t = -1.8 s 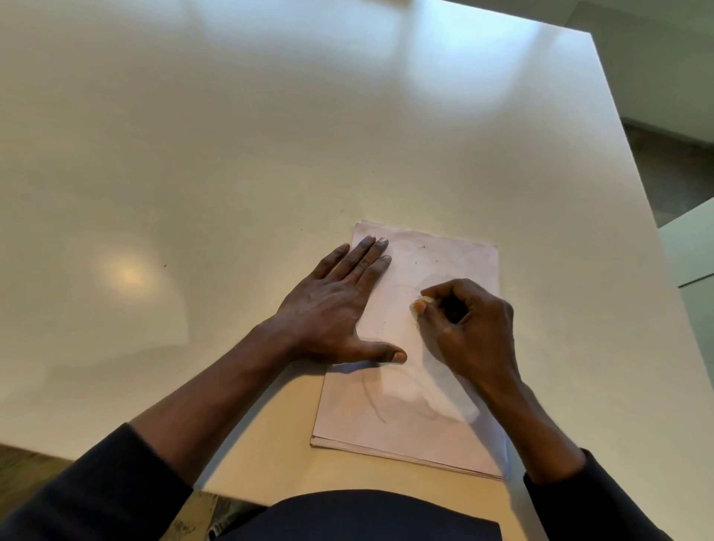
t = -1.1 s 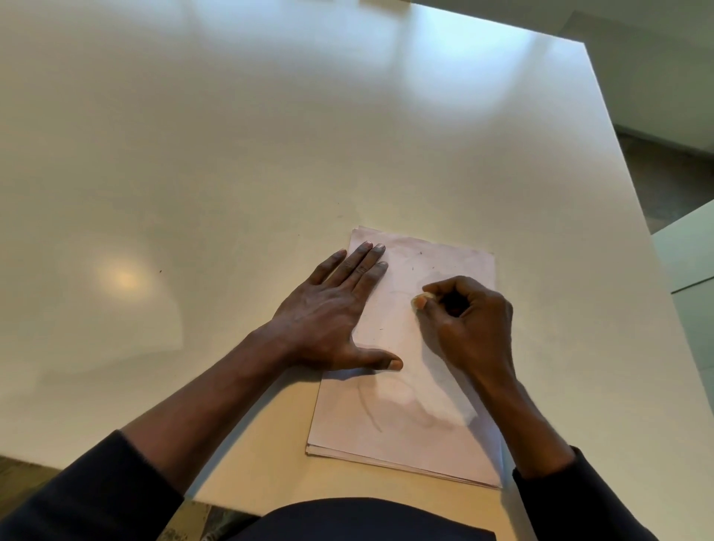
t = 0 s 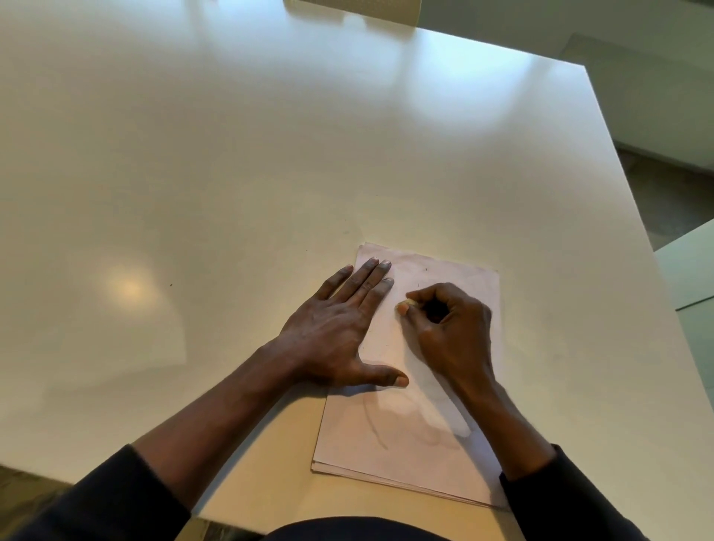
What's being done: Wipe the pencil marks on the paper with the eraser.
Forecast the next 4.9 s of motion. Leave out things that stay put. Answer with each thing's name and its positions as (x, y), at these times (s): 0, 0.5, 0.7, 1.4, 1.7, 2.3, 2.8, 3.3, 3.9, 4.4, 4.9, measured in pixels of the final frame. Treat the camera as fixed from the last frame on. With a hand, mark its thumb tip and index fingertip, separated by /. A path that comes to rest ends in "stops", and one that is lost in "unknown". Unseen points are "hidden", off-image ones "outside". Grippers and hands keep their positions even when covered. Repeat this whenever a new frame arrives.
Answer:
small white eraser: (408, 303) (405, 302) (427, 310) (430, 313) (429, 326) (444, 325) (430, 349) (453, 346) (458, 349) (445, 358) (465, 345)
right hand: (403, 306)/(410, 298) (399, 303)/(407, 297) (421, 310)/(428, 306) (428, 316)/(429, 305) (428, 329)/(427, 321) (437, 327)/(442, 319) (423, 351)/(431, 345) (448, 346)/(455, 341) (454, 348)/(461, 345) (441, 360)/(448, 355) (462, 349)/(469, 343)

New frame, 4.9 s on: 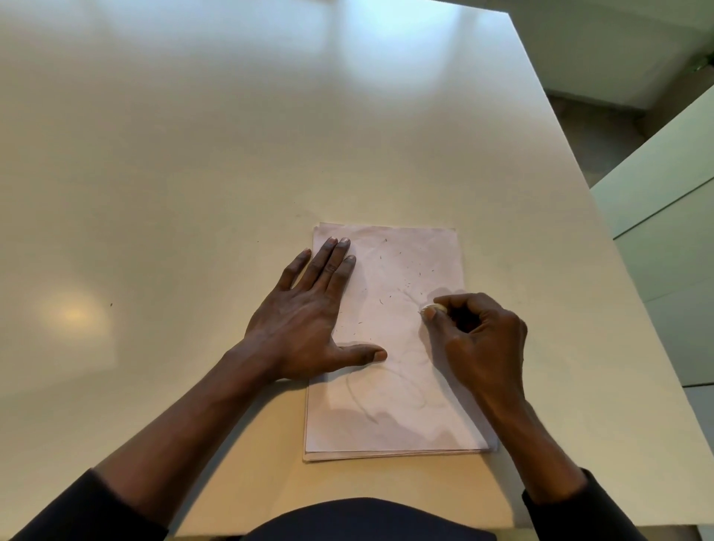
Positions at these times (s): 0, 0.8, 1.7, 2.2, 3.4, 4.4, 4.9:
small white eraser: (434, 308) (437, 296) (422, 291) (421, 283) (426, 280) (435, 315) (452, 311)
left hand: (382, 348)/(348, 246) (401, 340)/(366, 241) (403, 343)/(395, 252) stops
right hand: (431, 312)/(437, 305) (432, 297)/(438, 291) (419, 293)/(420, 284) (417, 283)/(421, 276) (422, 282)/(425, 274) (431, 319)/(433, 311) (447, 314)/(450, 307)

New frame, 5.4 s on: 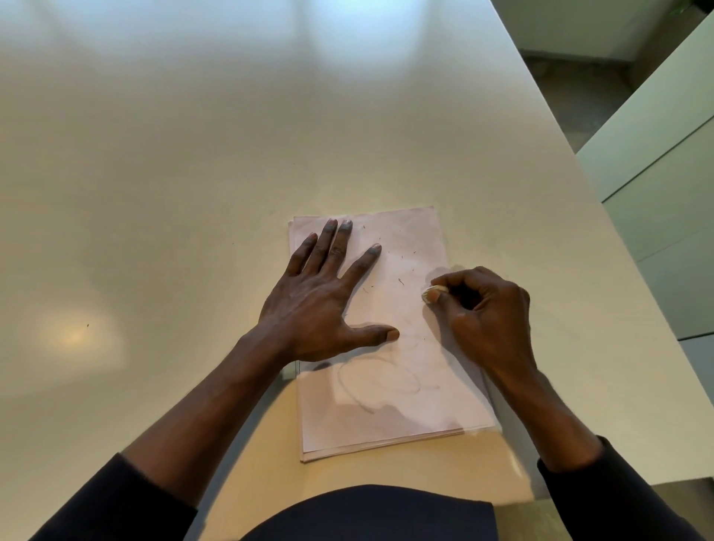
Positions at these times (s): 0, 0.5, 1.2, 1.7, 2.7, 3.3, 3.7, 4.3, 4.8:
small white eraser: (434, 291) (440, 298) (437, 301) (431, 291) (398, 273) (413, 311) (421, 319) (429, 323) (422, 329)
right hand: (431, 293)/(435, 285) (437, 302)/(439, 294) (435, 305)/(438, 296) (429, 296)/(432, 286) (396, 279)/(397, 267) (412, 316)/(412, 305) (420, 322)/(422, 311) (426, 325)/(429, 315) (421, 333)/(424, 326)

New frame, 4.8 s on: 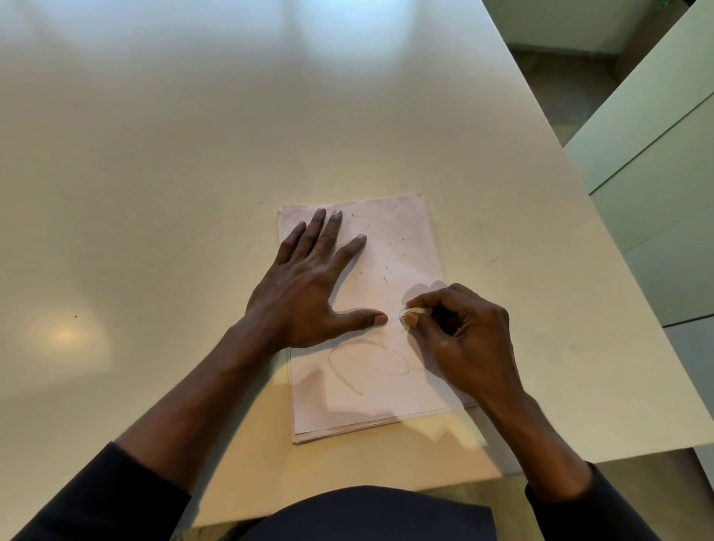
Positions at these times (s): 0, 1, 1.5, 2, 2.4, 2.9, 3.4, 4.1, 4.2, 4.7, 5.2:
small white eraser: (411, 313) (376, 318) (358, 320) (337, 334) (342, 340) (370, 322) (353, 330) (334, 335) (334, 348) (347, 373) (347, 367)
left hand: (384, 311)/(361, 228) (356, 406)/(331, 280) stops
right hand: (410, 318)/(412, 310) (371, 320)/(374, 311) (353, 322)/(356, 312) (336, 339)/(335, 325) (340, 345)/(340, 333) (366, 324)/(369, 315) (352, 335)/(352, 323) (335, 338)/(327, 329) (334, 354)/(326, 345) (343, 379)/(332, 372) (344, 374)/(333, 369)

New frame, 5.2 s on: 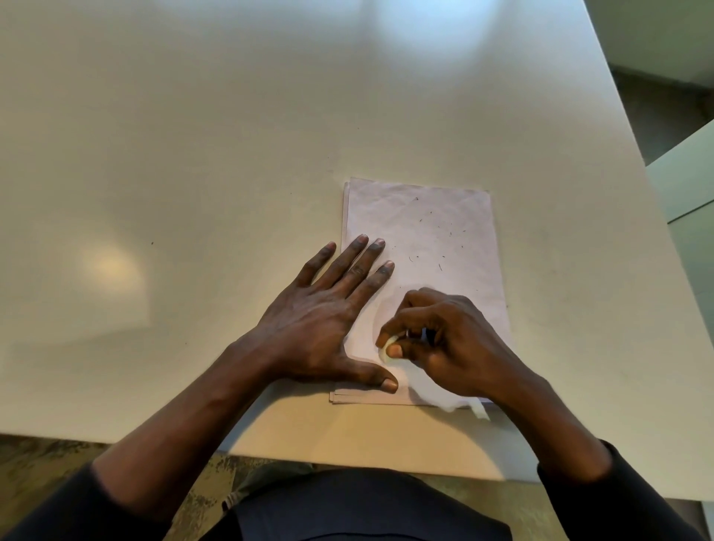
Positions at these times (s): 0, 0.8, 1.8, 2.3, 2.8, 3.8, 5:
small white eraser: (393, 342) (405, 353) (427, 327) (436, 328) (436, 329) (429, 325) (456, 352)
left hand: (393, 380)/(387, 254) (394, 379)/(388, 253) (418, 387)/(419, 261) stops
right hand: (388, 348)/(378, 341) (400, 356)/(390, 351) (427, 332)/(423, 321) (438, 330)/(441, 323) (433, 332)/(436, 323) (428, 328)/(434, 321) (453, 356)/(458, 348)

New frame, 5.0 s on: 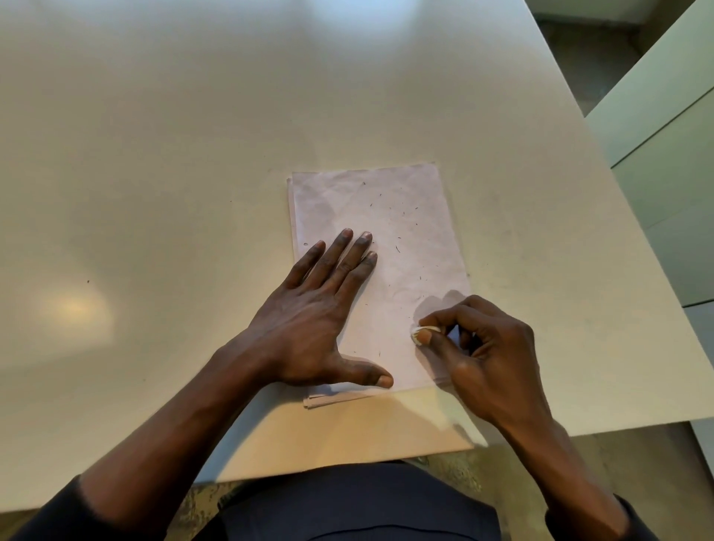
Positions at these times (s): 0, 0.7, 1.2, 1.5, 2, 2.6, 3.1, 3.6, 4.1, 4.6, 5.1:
small white eraser: (424, 331) (433, 329) (432, 329) (432, 327) (414, 324) (407, 283) (407, 299) (435, 286) (448, 301) (429, 335) (451, 327)
left hand: (392, 374)/(370, 243) (405, 364)/(373, 246) (412, 358)/(371, 251) (412, 372)/(375, 248) stops
right hand: (422, 336)/(425, 327) (433, 332)/(439, 329) (432, 330)/(439, 327) (429, 332)/(436, 324) (410, 326)/(417, 320) (406, 282)/(410, 277) (403, 302)/(408, 295) (434, 286)/(439, 280) (448, 303)/(453, 299) (430, 338)/(435, 332) (450, 328)/(457, 324)

